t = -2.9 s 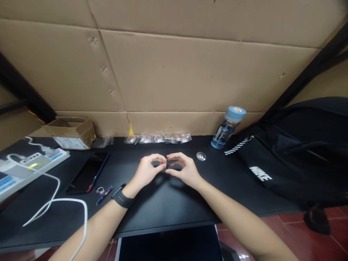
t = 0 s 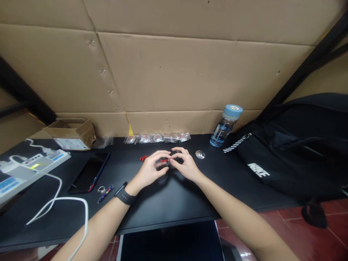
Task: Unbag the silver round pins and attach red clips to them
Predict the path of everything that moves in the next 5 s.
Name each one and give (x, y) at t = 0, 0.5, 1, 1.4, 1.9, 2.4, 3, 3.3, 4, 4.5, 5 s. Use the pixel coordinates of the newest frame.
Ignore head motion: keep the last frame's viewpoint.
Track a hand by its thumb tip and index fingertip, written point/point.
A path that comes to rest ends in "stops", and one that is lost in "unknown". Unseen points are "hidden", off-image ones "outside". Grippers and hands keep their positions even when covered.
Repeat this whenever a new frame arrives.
silver round disc: (169, 162) (170, 164) (165, 163) (174, 157) (181, 154) (181, 154) (181, 154) (181, 154) hidden hidden hidden
silver round disc: (200, 154) (200, 154) (200, 154) (200, 154) (199, 154) (199, 153) (195, 150) (185, 153) (171, 162) (173, 158) (178, 155)
small red clip: (165, 161) (167, 164) (171, 162) (177, 157) (184, 153) (182, 153) (182, 153) (182, 153) hidden hidden hidden
small red clip: hidden hidden hidden hidden hidden hidden hidden hidden (167, 161) (173, 171) (170, 173)
left hand: (168, 168)/(171, 159) (168, 169)/(173, 162) (166, 169)/(169, 161) (161, 163)/(165, 152) (141, 158)/(142, 157) (148, 160)/(148, 161) (153, 161)/(159, 160) (155, 159)/(157, 162) (165, 165)/(163, 164) (168, 170)/(170, 164) (170, 173)/(169, 172)
right hand: (171, 161)/(169, 160) (171, 163)/(171, 163) (174, 162)/(173, 162) (178, 156)/(178, 157) (186, 148)/(185, 149) (200, 159)/(196, 150) (197, 155)/(195, 146) (187, 158)/(185, 147) (173, 169)/(169, 156) (175, 165)/(171, 154) (179, 161)/(176, 150)

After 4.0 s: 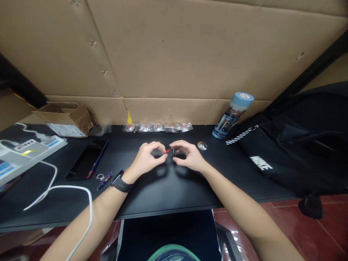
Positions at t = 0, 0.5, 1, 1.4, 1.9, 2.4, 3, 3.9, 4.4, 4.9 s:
silver round disc: (172, 152) (175, 149) (181, 145) (177, 148) (173, 153) (172, 153) (171, 151) (171, 150) (172, 152) (168, 156)
small red clip: (167, 152) (174, 161) (170, 163) (171, 153) (170, 154) (169, 152) (169, 152) (168, 150) (170, 151) (172, 154)
left hand: (165, 155)/(164, 154) (169, 160)/(171, 154) (170, 163)/(170, 162) (170, 153)/(171, 154) (171, 154)/(170, 154) (170, 153)/(168, 154) (169, 153)/(168, 155) (172, 157)/(174, 145) (171, 157)/(174, 148) (170, 161)/(173, 152)
right hand: (174, 159)/(170, 146) (176, 156)/(173, 144) (180, 152)/(177, 140) (179, 155)/(174, 143) (174, 160)/(169, 148) (173, 160)/(169, 148) (170, 160)/(171, 146) (172, 155)/(174, 145) (172, 152)/(173, 153) (176, 155)/(176, 155)

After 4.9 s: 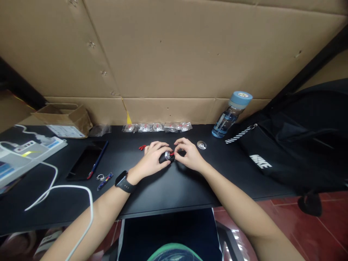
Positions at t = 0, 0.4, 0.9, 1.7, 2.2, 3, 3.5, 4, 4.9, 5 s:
silver round disc: hidden hidden (181, 143) (175, 145) (170, 148) (171, 154) (169, 154) (169, 154) (187, 139) (186, 140)
silver round disc: (167, 155) (170, 161) (170, 160) (165, 148) (168, 148) (170, 154) (169, 154) (168, 154) (186, 139) (185, 140)
small red clip: hidden hidden (184, 143) (178, 145) (172, 147) (174, 154) (173, 154) (172, 154) (190, 140) (190, 141)
small red clip: (172, 154) (172, 158) (171, 158) (162, 148) (166, 148) (167, 154) (165, 154) (164, 155) (183, 139) (182, 140)
small clear plastic bag: hidden hidden hidden hidden hidden hidden (100, 130) (99, 131) (169, 144) (169, 143)
left hand: (169, 161)/(172, 152) (172, 160)/(171, 159) (171, 159)/(172, 159) (162, 146)/(162, 147) (169, 150)/(167, 150) (168, 153)/(167, 155) (159, 145)/(158, 147) (106, 134)/(106, 129) (174, 160)/(180, 152) (172, 157)/(177, 147)
right hand: (176, 154)/(175, 155) (173, 157)/(173, 158) (185, 145)/(181, 142) (177, 145)/(176, 146) (172, 148)/(171, 148) (171, 161)/(168, 150) (169, 161)/(167, 150) (169, 161)/(167, 149) (186, 144)/(184, 134) (186, 145)/(183, 135)

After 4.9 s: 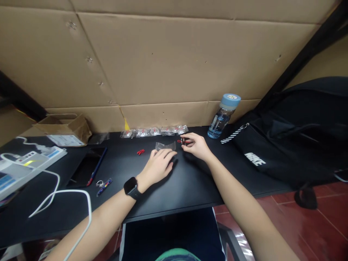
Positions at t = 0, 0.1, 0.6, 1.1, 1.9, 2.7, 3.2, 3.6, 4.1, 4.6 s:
silver round disc: (183, 141) (182, 142) (181, 144) (177, 151) (176, 154) (174, 157) (170, 157) (169, 156) stops
silver round disc: (182, 141) (181, 142) (180, 144) (176, 151) (176, 154) (173, 158) (170, 158) (168, 157) hidden hidden
small red clip: (186, 142) (185, 143) (184, 144) (179, 151) (179, 154) (176, 156) (173, 156) (170, 155) hidden hidden
left hand: (171, 162)/(177, 154) (170, 160)/(174, 149) (167, 159)/(172, 157) (166, 161)/(172, 156) (170, 170)/(175, 161) (169, 170)/(175, 163) (168, 171)/(174, 165) (168, 170)/(173, 166) stops
right hand: (182, 146)/(180, 137) (182, 147)/(179, 137) (182, 150)/(177, 142) (179, 155)/(175, 151) (179, 158)/(176, 156) (179, 159)/(171, 158) (173, 160)/(171, 156) (170, 158)/(172, 156) (171, 156)/(172, 152) (170, 154)/(171, 152)

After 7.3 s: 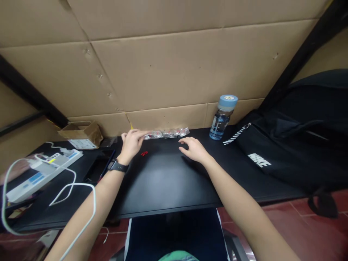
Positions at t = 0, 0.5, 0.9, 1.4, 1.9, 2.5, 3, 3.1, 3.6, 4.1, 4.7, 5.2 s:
silver round disc: (199, 145) (199, 144) (199, 145) (194, 143) (186, 145) (171, 152) (168, 149) (166, 150) (163, 153) stops
small red clip: hidden hidden hidden hidden hidden (152, 152) (157, 148) (159, 149) (163, 150) (162, 149) (163, 149) (165, 149)
left hand: (145, 135)/(149, 133) (143, 140)/(151, 130) (150, 151)/(151, 149) (152, 153)/(148, 151) (146, 149)/(146, 149) (154, 151)/(153, 152) (159, 149)/(158, 148) (160, 149)/(159, 149) (162, 149)/(162, 149) (161, 149)/(162, 148) (164, 149)/(163, 148) (166, 150)/(167, 151)
right hand: (181, 148)/(179, 143) (196, 151)/(194, 143) (199, 149)/(197, 142) (196, 145)/(194, 138) (187, 146)/(187, 141) (176, 153)/(171, 149) (171, 153)/(168, 143) (169, 154)/(167, 143) (167, 156)/(166, 145) stops

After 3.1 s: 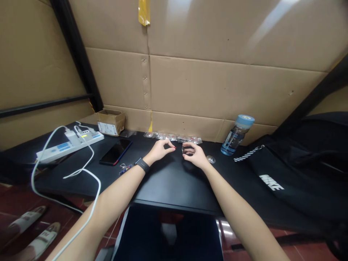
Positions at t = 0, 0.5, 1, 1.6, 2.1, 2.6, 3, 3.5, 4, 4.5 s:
left hand: (175, 149)/(174, 149) (179, 148)/(178, 149) (178, 149)/(178, 148) (179, 150)/(179, 148) (181, 151)/(181, 152) (180, 151)/(180, 153) (178, 151)/(179, 153) (179, 146)/(178, 144) (180, 151)/(180, 143) (181, 156)/(180, 145)

